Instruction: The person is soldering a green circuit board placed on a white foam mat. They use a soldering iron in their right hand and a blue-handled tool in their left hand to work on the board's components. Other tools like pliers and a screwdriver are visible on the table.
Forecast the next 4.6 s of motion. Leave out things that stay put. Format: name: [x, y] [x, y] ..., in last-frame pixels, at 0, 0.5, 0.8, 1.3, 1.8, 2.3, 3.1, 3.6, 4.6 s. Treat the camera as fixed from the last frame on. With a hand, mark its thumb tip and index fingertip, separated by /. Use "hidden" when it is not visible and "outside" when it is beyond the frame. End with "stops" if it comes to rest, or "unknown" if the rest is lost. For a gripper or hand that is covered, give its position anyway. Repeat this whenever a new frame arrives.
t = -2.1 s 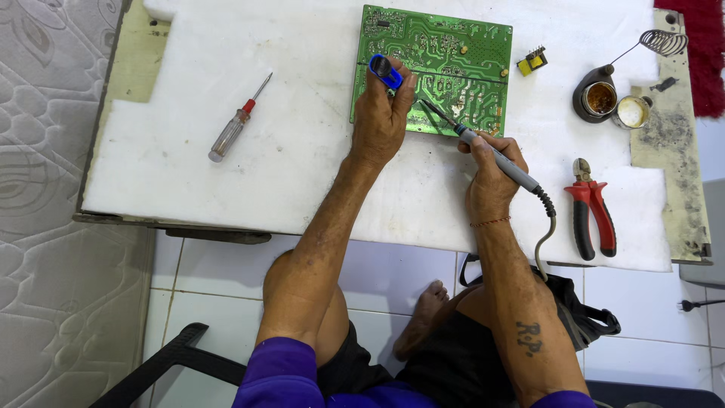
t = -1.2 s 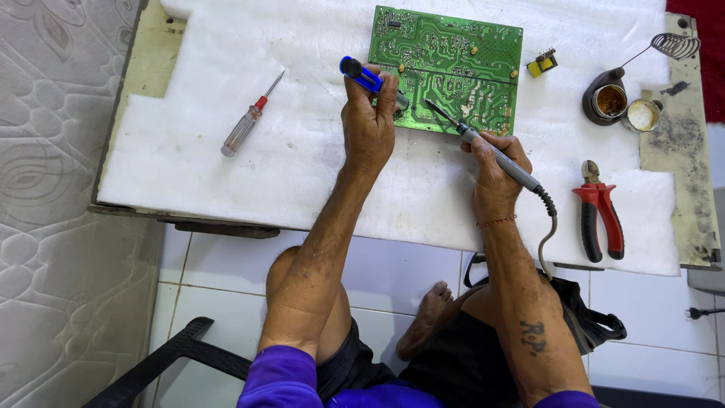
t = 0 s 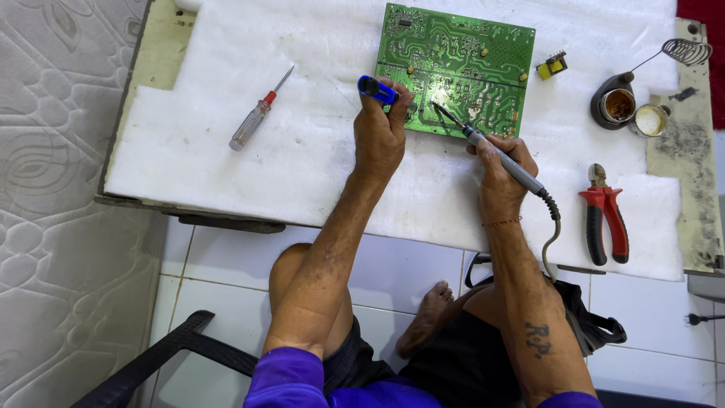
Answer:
grey soldering iron: [496, 155] [467, 169] [457, 173] [483, 162] [503, 152] [511, 142] [501, 152] [456, 174] [452, 175]
right hand: [480, 139]/[485, 140] [453, 153]/[464, 155] [444, 158]/[452, 157] [468, 147]/[473, 147] [487, 134]/[490, 139] [492, 129]/[498, 133] [478, 136]/[484, 141] [441, 159]/[450, 158] [440, 159]/[446, 154]

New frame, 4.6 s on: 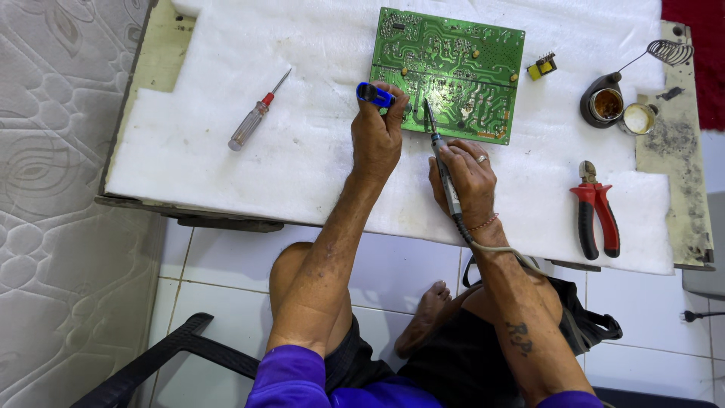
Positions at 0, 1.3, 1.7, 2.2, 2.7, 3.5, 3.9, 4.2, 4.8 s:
grey soldering iron: [445, 172] [447, 175] [446, 175] [443, 177] [441, 177] [444, 177] [462, 166] [472, 166] [504, 157]
blue and silver desoldering pump: [383, 99] [381, 97] [382, 99] [383, 99] [382, 99] [383, 101] [382, 100] [381, 100] [333, 118]
left hand: [402, 98]/[386, 88] [401, 96]/[385, 88] [402, 96]/[386, 88] [402, 98]/[385, 88] [402, 97]/[386, 89] [402, 98]/[386, 90] [402, 99]/[387, 91] [402, 99]/[386, 92] [341, 109]/[336, 94]
right hand: [433, 156]/[438, 152] [434, 158]/[440, 156] [435, 158]/[439, 154] [434, 158]/[438, 153] [430, 160]/[433, 154] [433, 159]/[436, 153] [445, 152]/[453, 149] [455, 151]/[466, 146] [489, 142]/[491, 142]

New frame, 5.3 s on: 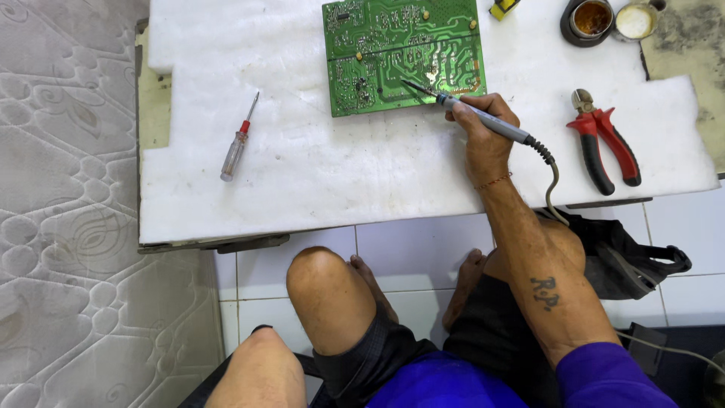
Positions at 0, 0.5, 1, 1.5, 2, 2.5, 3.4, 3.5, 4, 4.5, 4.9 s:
blue and silver desoldering pump: hidden hidden hidden hidden [333, 383] [313, 107] [333, 121] stops
left hand: [261, 160]/[257, 153] [236, 159]/[233, 163] [225, 198]/[225, 211] [174, 285]/[188, 315] [221, 351]/[244, 371] [284, 77]/[324, 81] [348, 105]/[339, 103] stops

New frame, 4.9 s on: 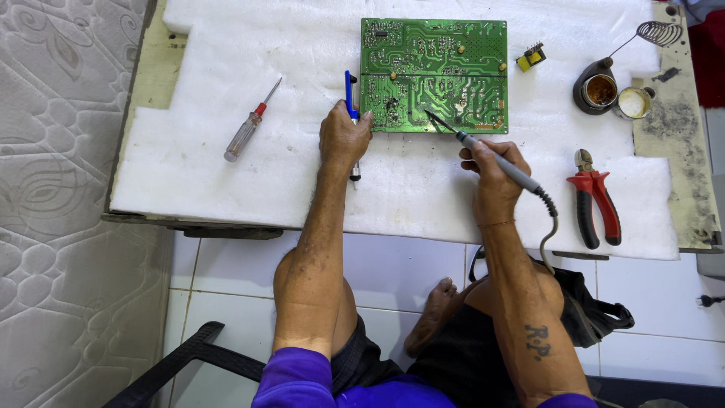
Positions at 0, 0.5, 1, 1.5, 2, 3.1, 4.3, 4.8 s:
grey soldering iron: [494, 158] [494, 159] [453, 177] [445, 179] [449, 180] [481, 166] [461, 174] [458, 174]
blue and silver desoldering pump: [352, 125] [352, 125] [353, 124] [352, 125] [353, 126] [354, 126] [337, 116] [391, 77]
left hand: [369, 112]/[362, 111] [371, 111]/[363, 112] [369, 112]/[362, 113] [369, 112]/[360, 113] [368, 112]/[360, 113] [370, 112]/[361, 113] [357, 96]/[341, 104] [406, 70]/[396, 61]
right hand: [478, 140]/[482, 142] [476, 140]/[480, 140] [440, 161]/[447, 159] [432, 163]/[439, 160] [436, 163]/[443, 161] [463, 148]/[472, 151] [448, 159]/[457, 158] [444, 161]/[455, 157]

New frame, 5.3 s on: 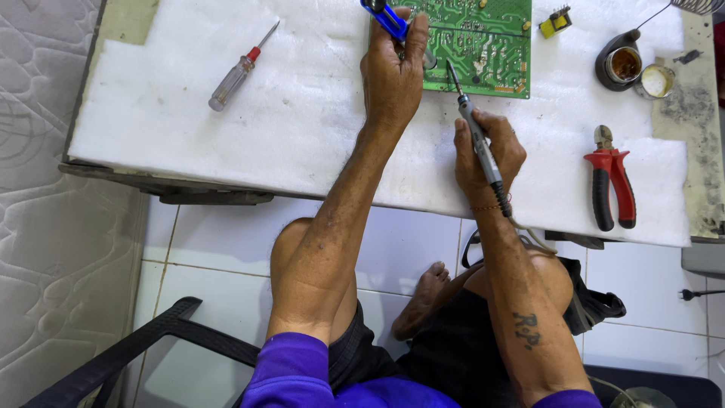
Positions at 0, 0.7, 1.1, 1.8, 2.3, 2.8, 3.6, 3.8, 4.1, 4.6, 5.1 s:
grey soldering iron: [478, 138] [499, 134] stops
blue and silver desoldering pump: [400, 31] [416, 23] [370, 41] [404, 26] [407, 27] [401, 28] [405, 25] [410, 27] [389, 22] [392, 35] [392, 33]
left hand: [421, 23]/[412, 18] [422, 2]/outside outside/[377, 22] outside [427, 10]/[412, 6] [415, 16]/[403, 13] [422, 13]/[414, 10] [428, 12]/[420, 16] [405, 4]/outside [409, 20]/[396, 12] [413, 18]/[401, 16]
right hand: [462, 122]/[473, 118] [481, 114]/[488, 112] [480, 115]/[488, 112] [481, 114]/[489, 110] stops

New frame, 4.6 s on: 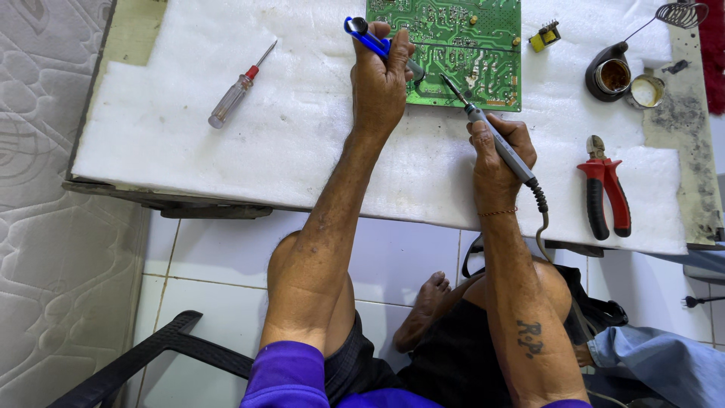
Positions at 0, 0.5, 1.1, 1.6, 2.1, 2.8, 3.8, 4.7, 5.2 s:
blue and silver desoldering pump: [387, 51] [388, 50] [391, 52] [389, 49] [393, 49] [397, 53] [351, 52] [399, 53] [402, 51]
left hand: [403, 37]/[391, 29] [407, 35]/[396, 33] [410, 37]/[397, 33] [410, 37]/[395, 33] [415, 36]/[399, 33] [409, 28]/[395, 25] [337, 12]/[341, 14] [420, 43]/[407, 36] [422, 42]/[409, 32]

